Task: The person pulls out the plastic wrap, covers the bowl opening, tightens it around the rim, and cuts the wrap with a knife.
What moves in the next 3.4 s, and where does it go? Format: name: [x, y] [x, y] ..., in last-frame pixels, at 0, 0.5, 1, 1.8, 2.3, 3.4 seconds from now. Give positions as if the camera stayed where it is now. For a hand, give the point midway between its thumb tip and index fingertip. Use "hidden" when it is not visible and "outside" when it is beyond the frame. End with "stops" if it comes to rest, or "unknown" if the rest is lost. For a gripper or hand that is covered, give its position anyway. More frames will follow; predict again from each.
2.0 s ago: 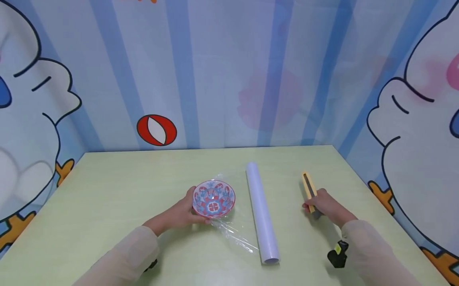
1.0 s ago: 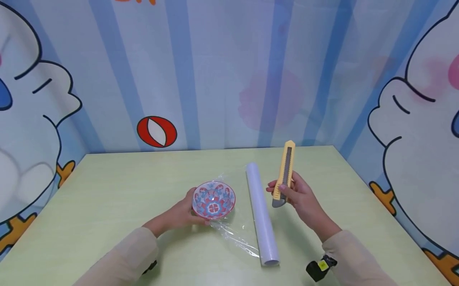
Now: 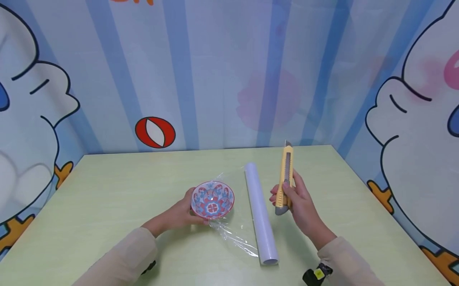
yellow utility knife: [285, 180] [290, 179] [295, 187] [299, 199] [301, 201] [251, 196]
red and blue patterned bowl: [212, 200] [212, 200] [212, 201] [212, 200] [212, 201] [221, 203]
left hand: [207, 199] [207, 199] [207, 199] [206, 198] [205, 193] [231, 176]
right hand: [280, 171] [282, 172] [288, 173] [290, 179] [292, 178] [246, 186]

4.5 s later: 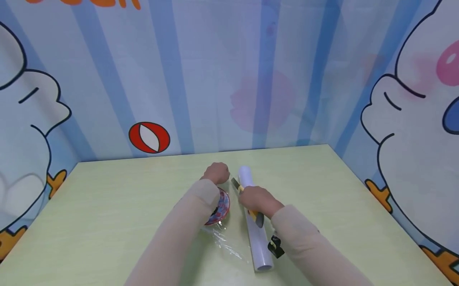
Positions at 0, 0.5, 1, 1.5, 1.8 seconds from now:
yellow utility knife: hidden [266, 221] [290, 260] [310, 267] [323, 271]

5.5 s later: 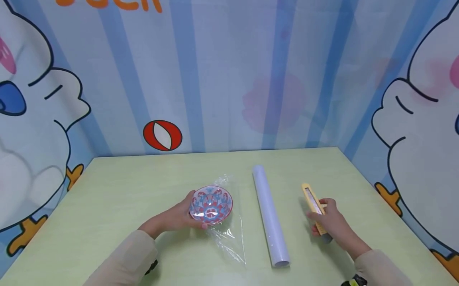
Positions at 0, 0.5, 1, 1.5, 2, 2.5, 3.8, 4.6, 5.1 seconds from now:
right hand: [306, 201] [306, 205] [297, 189] [236, 175] [230, 184] [227, 195] [229, 201] [235, 197] [231, 204]

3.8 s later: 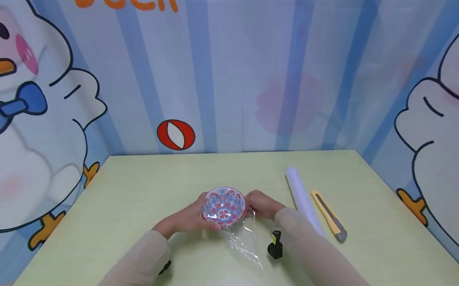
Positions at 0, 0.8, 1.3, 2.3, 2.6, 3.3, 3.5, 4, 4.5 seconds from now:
clear plastic wrap sheet: [239, 225] [240, 225] [238, 224] [231, 217] [230, 216] [228, 211] [228, 210] [228, 210] hidden
right hand: [243, 203] [248, 199] [244, 206] [238, 216] [240, 227] [243, 211] [244, 203] [242, 209] unknown

